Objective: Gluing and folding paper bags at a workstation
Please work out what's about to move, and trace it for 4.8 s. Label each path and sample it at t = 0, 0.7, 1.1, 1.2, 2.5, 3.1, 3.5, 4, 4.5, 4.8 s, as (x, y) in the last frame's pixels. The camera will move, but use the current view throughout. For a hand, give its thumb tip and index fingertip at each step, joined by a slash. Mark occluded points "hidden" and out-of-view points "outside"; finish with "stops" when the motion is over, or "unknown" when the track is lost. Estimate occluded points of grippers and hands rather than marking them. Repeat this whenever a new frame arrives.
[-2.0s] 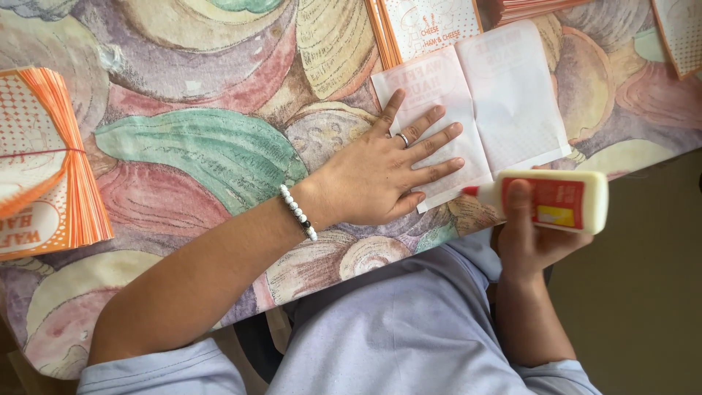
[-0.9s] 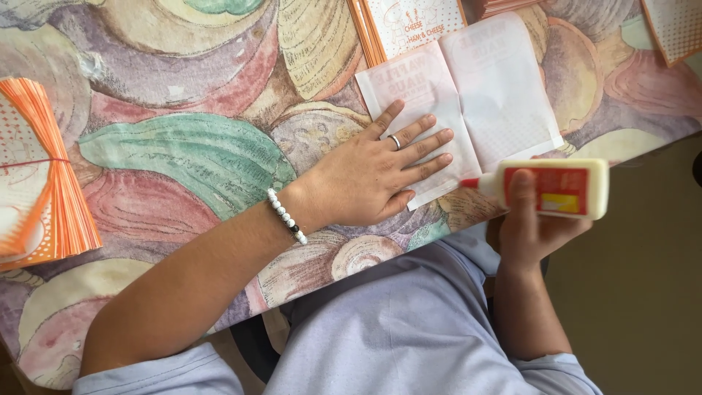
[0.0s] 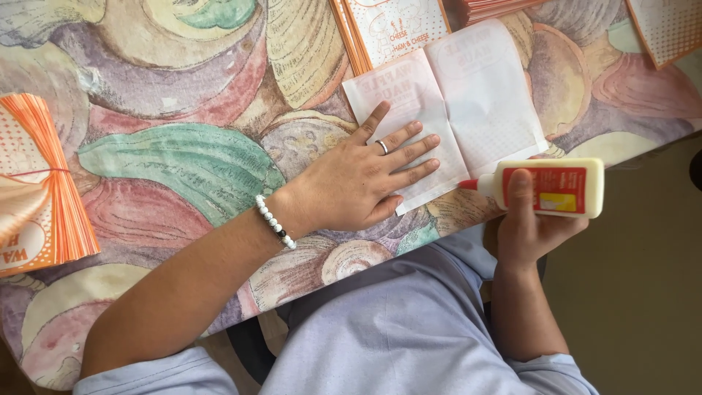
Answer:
white glue bottle with red nozzle: (542, 188) (660, 180) (647, 180) (623, 182) (479, 220) (500, 217) (544, 205) (551, 203) (602, 192) (623, 182)
left hand: (403, 198)/(440, 164) (480, 191)/(476, 159) (443, 185)/(473, 162) (443, 186)/(472, 147) (421, 203)/(453, 166) stops
right hand: (532, 164)/(540, 168) (643, 158)/(634, 159) (627, 157)/(619, 157) (598, 161)/(599, 160) (463, 201)/(482, 194) (487, 197)/(505, 193) (531, 183)/(549, 181) (543, 179)/(563, 175) (589, 169)/(587, 175) (611, 163)/(606, 172)

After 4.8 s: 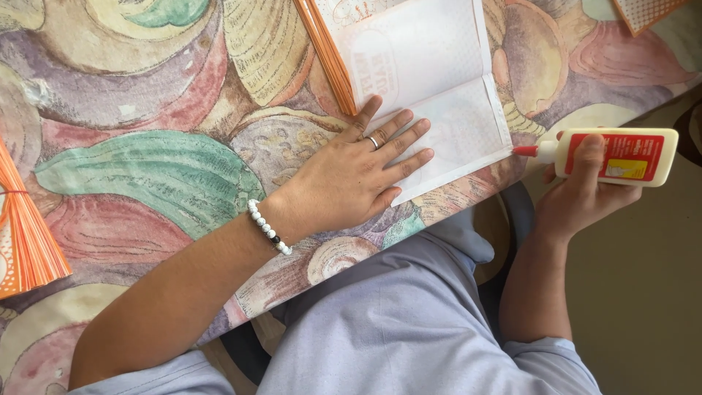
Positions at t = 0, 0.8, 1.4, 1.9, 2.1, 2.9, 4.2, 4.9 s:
white glue bottle with red nozzle: (607, 156) (592, 60) (595, 51) stops
orange and white Waffle Haus paper bag: (423, 94) (420, 106) (431, 150) (417, 154) (431, 184) (470, 115) (421, 137) (403, 148)
left hand: (404, 191)/(434, 152) (385, 184)/(411, 171) (390, 221)/(405, 210) (390, 66)/(393, 87) (466, 100)/(448, 154) (408, 129)/(404, 114) (409, 154)/(408, 134) (387, 119)/(376, 32)
right hand: (594, 137)/(590, 147) (568, 66)/(657, 17) (455, 120)/(466, 47) (476, 172)/(479, 184) (477, 172)/(473, 189) (627, 161)/outside (408, 156)/(430, 118) (433, 158)/(445, 55)

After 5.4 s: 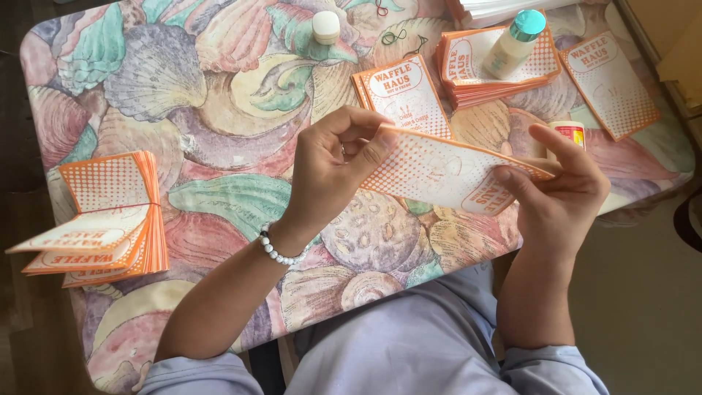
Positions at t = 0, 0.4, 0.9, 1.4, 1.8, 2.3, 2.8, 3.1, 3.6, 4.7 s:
orange and white Waffle Haus paper bag: (450, 170) (447, 176) (440, 163) (427, 160) (434, 159) (430, 154) (548, 98) (628, 61) (616, 57) (617, 79)
orange and white Waffle Haus paper bag: (404, 97) (404, 97) (404, 97) (404, 97) (404, 97) (404, 97) (404, 97) (404, 97) (404, 97) (443, 108)
left hand: (393, 139)/(391, 130) (398, 148)/(398, 139) (406, 157)/(404, 145) (382, 136)/(382, 131) (388, 140)/(387, 136) (376, 128)/(376, 126) (451, 128)/(450, 113) (407, 149)/(410, 122) (399, 171)/(403, 132) (407, 150)/(414, 119)
right hand: (495, 171)/(533, 131) (506, 165)/(551, 124) (442, 170)/(466, 130) (477, 153)/(482, 152) (521, 139)/(529, 118) (543, 128)/(536, 139) (527, 127)/(551, 96) (642, 79)/(656, 43) (593, 80)/(626, 49) (430, 175)/(430, 163)

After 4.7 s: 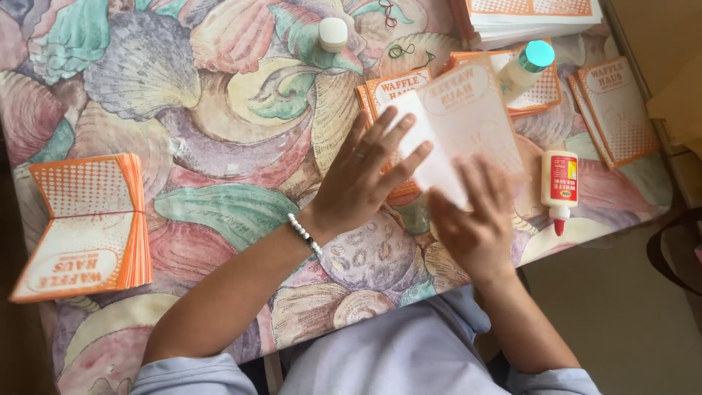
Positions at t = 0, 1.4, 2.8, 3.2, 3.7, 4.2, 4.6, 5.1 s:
white glue bottle with red nozzle: (560, 182) (680, 255) (547, 228) (542, 255) (559, 239) (487, 259) (492, 250) (481, 258)
orange and white Waffle Haus paper bag: (452, 137) (443, 174) stops
left hand: (411, 174)/(423, 146) (419, 233)/(458, 199) (414, 243)/(459, 204) (430, 230)/(457, 203) (423, 249)/(454, 217) (404, 247)/(453, 219) stops
right hand: (432, 200)/(434, 189) (663, 245)/(650, 225) (523, 243)/(508, 225) (520, 275)/(495, 241) (536, 241)/(542, 225) (464, 246)/(477, 245) (468, 233)/(484, 246) (461, 238)/(476, 251)

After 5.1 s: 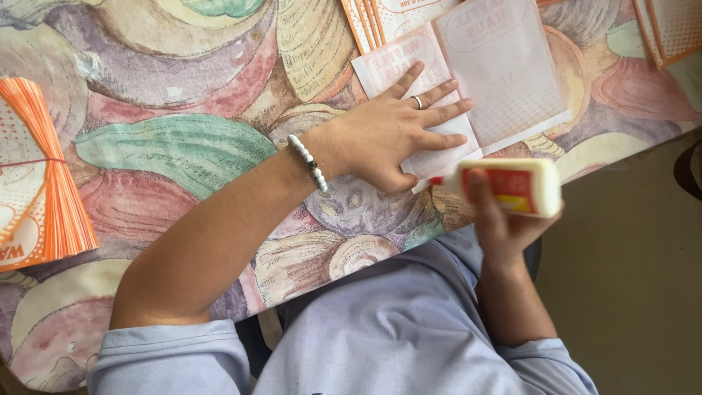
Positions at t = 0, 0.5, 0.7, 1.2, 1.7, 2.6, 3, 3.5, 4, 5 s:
white glue bottle with red nozzle: (503, 187) (514, 183) (558, 169) (543, 174) (582, 163) (652, 175) (556, 201) (519, 214) (548, 211) (566, 207)
orange and white Waffle Haus paper bag: (461, 87) (460, 86) (460, 86) (461, 85) (461, 89) (473, 112) stops
left hand: (411, 182)/(465, 141) (411, 181)/(465, 140) (409, 179)/(466, 139) (412, 182)/(466, 140) (417, 180)/(467, 141) (463, 168)/(489, 148) (482, 172)/(502, 137) (458, 199)/(480, 162) (444, 201)/(473, 165) (442, 201)/(471, 164)
right hand: (479, 164)/(496, 178) (496, 159)/(527, 158) (538, 145)/(553, 160) (529, 149)/(546, 160) (568, 143)/(596, 150) (648, 166)/(634, 161) (536, 185)/(559, 176) (488, 199)/(506, 194) (519, 189)/(532, 193) (541, 187)/(570, 194)

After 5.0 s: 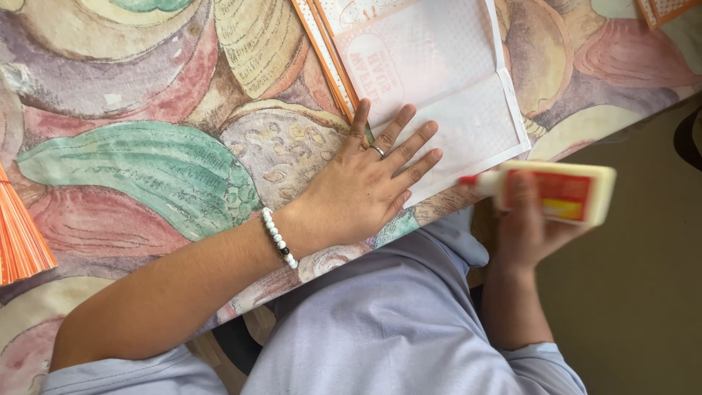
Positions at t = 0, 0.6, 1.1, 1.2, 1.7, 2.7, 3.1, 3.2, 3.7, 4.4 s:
white glue bottle with red nozzle: (547, 192) (540, 192) (574, 181) (614, 169) (603, 186) (523, 198) (481, 210) (520, 200) (573, 180) (637, 145)
right hand: (520, 172)/(551, 178) (527, 168)/(545, 171) (557, 155)/(574, 157) (592, 146)/(611, 155) (578, 163)/(626, 171) (499, 180)/(519, 183) (459, 196)/(474, 198) (496, 181)/(514, 186) (551, 157)/(569, 161) (622, 122)/(621, 139)

